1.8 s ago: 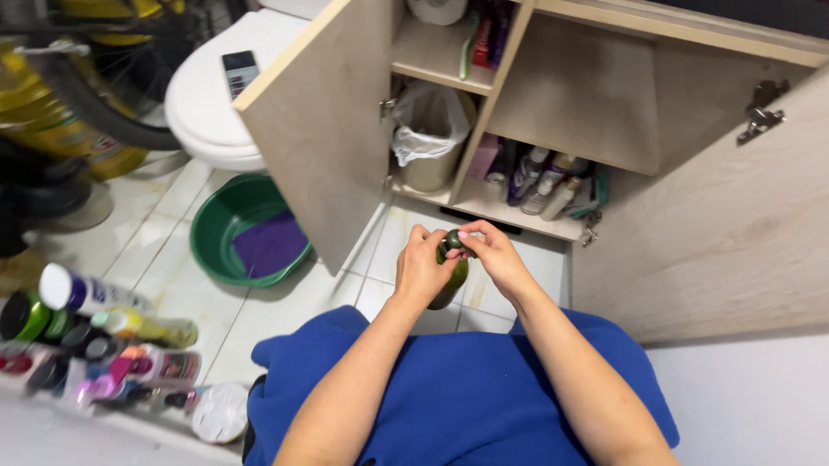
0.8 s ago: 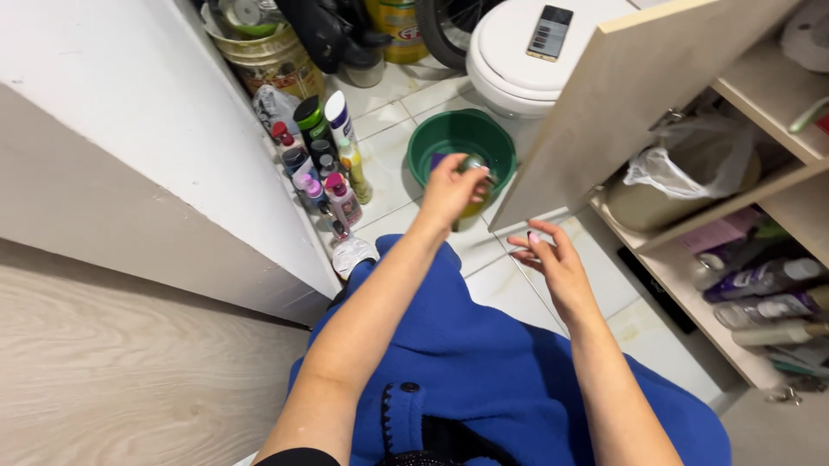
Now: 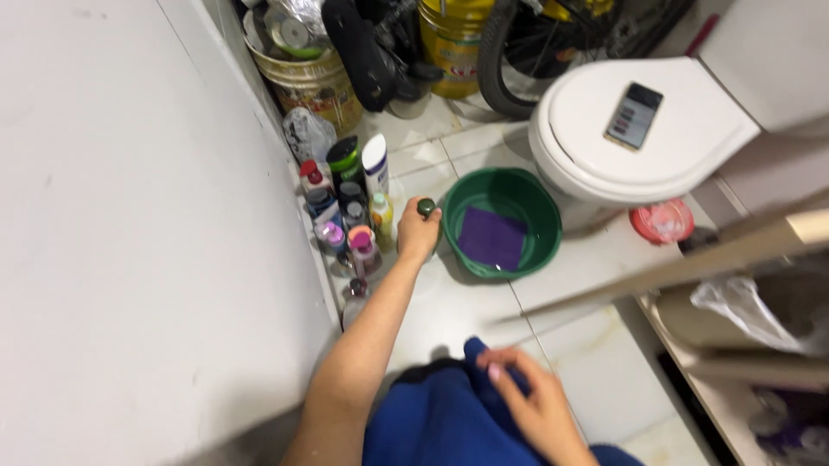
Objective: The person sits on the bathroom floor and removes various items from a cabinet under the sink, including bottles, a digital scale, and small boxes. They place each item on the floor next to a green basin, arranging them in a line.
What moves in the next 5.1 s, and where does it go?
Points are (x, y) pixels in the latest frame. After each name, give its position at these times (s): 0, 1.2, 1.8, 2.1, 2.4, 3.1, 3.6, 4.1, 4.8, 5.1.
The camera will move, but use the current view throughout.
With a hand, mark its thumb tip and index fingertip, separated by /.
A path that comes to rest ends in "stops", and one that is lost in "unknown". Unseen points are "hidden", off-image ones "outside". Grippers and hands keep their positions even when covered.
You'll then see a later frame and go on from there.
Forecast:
green pump bottle: (425, 223) (415, 172) (409, 192) stops
purple mouthwash bottle: outside outside outside outside outside outside outside outside (811, 452) (805, 452)
left hand: (438, 210)/(425, 201) (426, 161)/(406, 151) (479, 227)/(464, 210) (550, 286)/(546, 265) (621, 360)/(624, 339) outside outside outside outside outside
right hand: (495, 372)/(487, 362) (473, 343)/(471, 335) (478, 337)/(477, 328) (536, 357)/(534, 339) (601, 423)/(599, 411) outside outside outside outside outside

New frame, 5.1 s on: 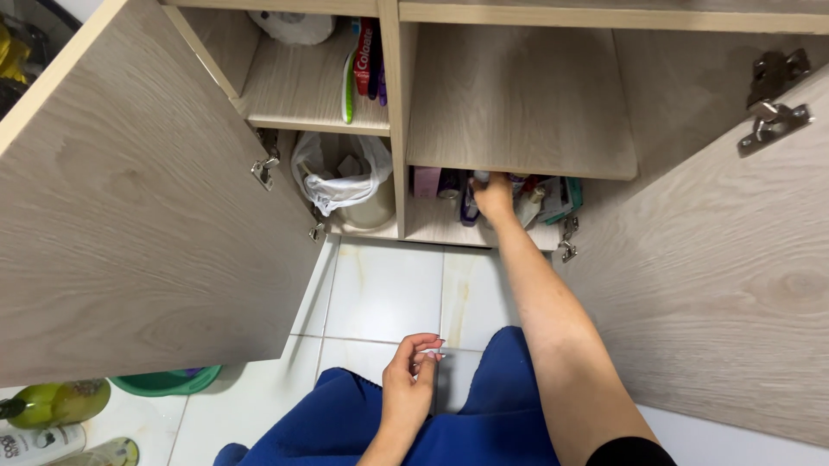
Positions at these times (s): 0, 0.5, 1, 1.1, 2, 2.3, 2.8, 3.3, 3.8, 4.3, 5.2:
purple mouthwash bottle: (471, 201) (471, 211) (439, 246) (429, 260) (344, 444) outside outside outside outside outside (59, 394)
left hand: (431, 357)/(434, 339) (425, 358)/(433, 343) (403, 347)/(404, 329) (402, 344)/(397, 321) (407, 399)/(332, 359) (379, 442)/(320, 376) (309, 459)/(280, 415) (193, 462)/(146, 454) outside (13, 415)/outside (66, 385)/(39, 390)
right hand: (472, 179)/(487, 166) (469, 195)/(487, 182) (448, 224)/(448, 202) (443, 232)/(436, 210) (362, 424)/(341, 373) (345, 423)/(331, 372) outside/(246, 448) outside/(171, 453) outside outside outside

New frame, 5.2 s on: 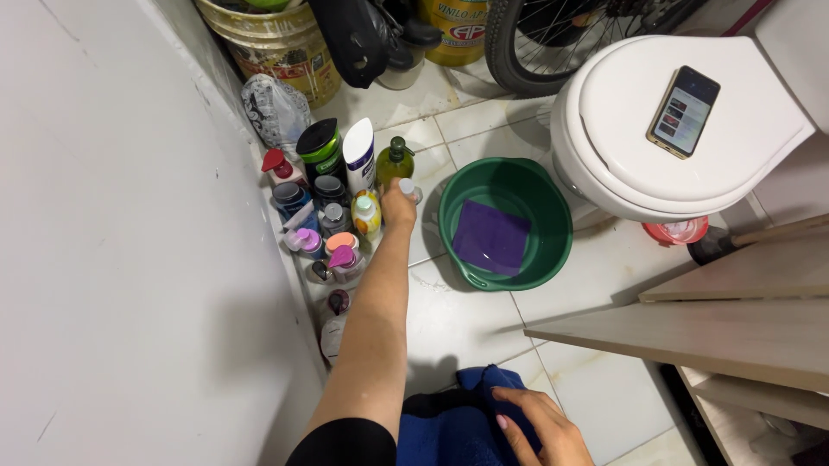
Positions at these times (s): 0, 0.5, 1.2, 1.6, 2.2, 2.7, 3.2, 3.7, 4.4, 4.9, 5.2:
purple mouthwash bottle: (405, 198) (397, 188) (383, 204) stops
left hand: (411, 195)/(401, 180) (407, 190)/(388, 173) (478, 190)/(452, 171) (566, 326)/(549, 303) outside outside outside outside outside outside outside
right hand: (500, 419)/(500, 394) (510, 420)/(510, 393) (524, 428)/(518, 409) (559, 459)/(560, 438) outside outside outside outside outside outside outside

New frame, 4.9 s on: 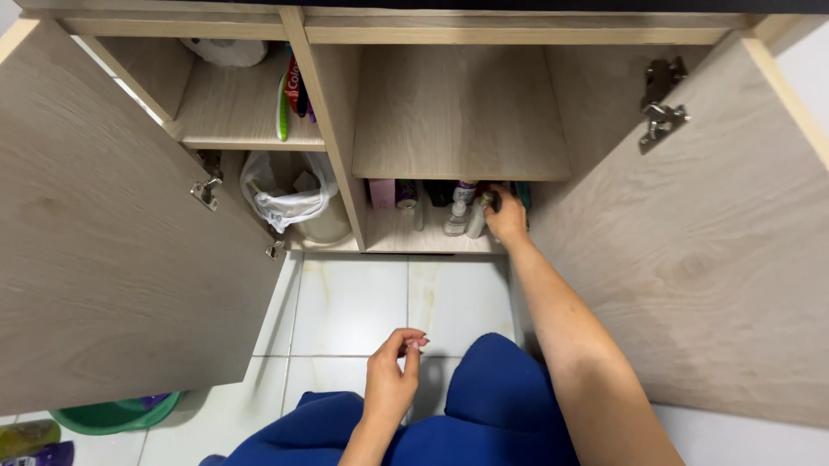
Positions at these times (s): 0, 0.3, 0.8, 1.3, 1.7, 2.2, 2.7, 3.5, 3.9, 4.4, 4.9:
cream bottle with gold cap: (479, 216) (479, 216) (481, 225) (443, 255) (377, 380) (334, 429) (277, 463) outside outside outside (63, 428)
left hand: (416, 342)/(422, 336) (405, 345)/(410, 340) (398, 344)/(403, 338) (377, 361)/(376, 342) (376, 398)/(339, 353) (349, 454)/(319, 403) outside/(250, 444) outside outside outside (54, 438)/(26, 441)
right hand: (487, 206)/(493, 186) (485, 206)/(486, 191) (484, 216)/(489, 204) (447, 241)/(459, 211) (378, 363)/(389, 315) (332, 439)/(320, 396) outside/(244, 430) outside outside outside outside

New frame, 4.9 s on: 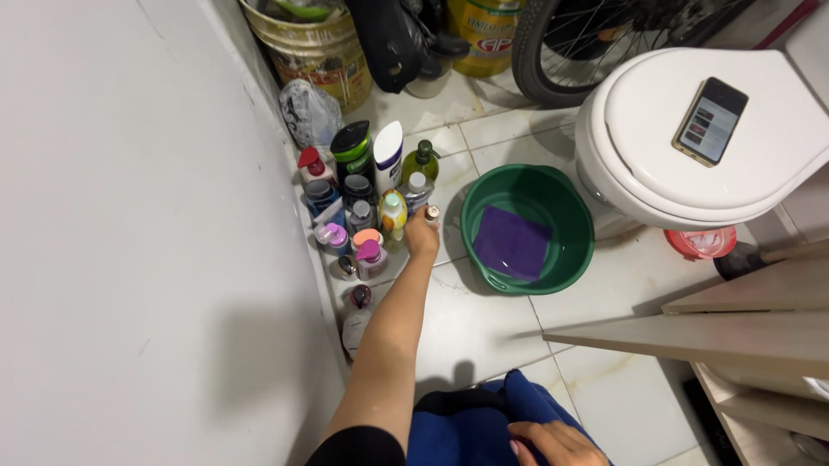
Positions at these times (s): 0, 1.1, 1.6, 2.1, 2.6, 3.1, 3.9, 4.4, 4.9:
cream bottle with gold cap: (431, 219) (417, 212) (404, 221) stops
left hand: (433, 225)/(427, 208) (433, 222)/(408, 199) (461, 260)/(440, 235) (617, 378)/(613, 344) outside outside outside outside outside
right hand: (514, 439)/(515, 425) (522, 441)/(519, 431) (546, 465)/(543, 452) outside outside outside outside outside outside

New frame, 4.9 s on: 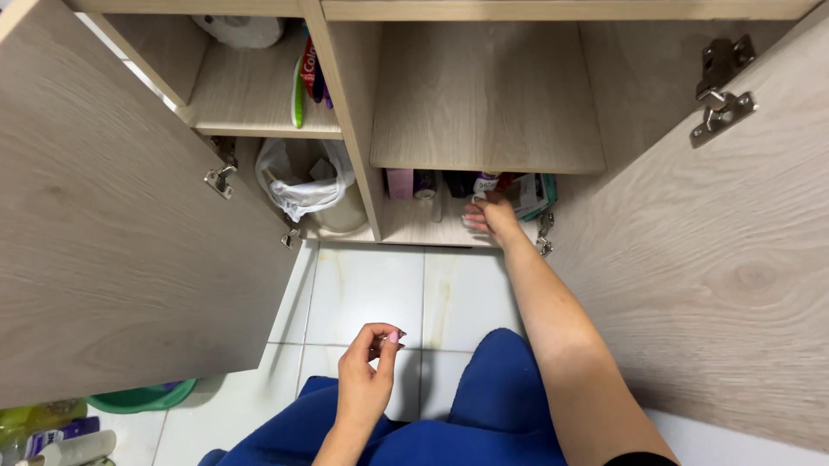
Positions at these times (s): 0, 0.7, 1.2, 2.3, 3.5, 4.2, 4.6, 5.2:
small clear bottle with white cap: (475, 212) (450, 222) (375, 283) (150, 445) outside outside outside hidden
left hand: (394, 334)/(396, 335) (388, 343)/(390, 341) (382, 359)/(330, 317) outside/(86, 463) outside outside outside outside
right hand: (478, 201)/(482, 191) (454, 201)/(449, 203) (369, 274)/(373, 268) outside outside (247, 465)/(239, 448) outside outside

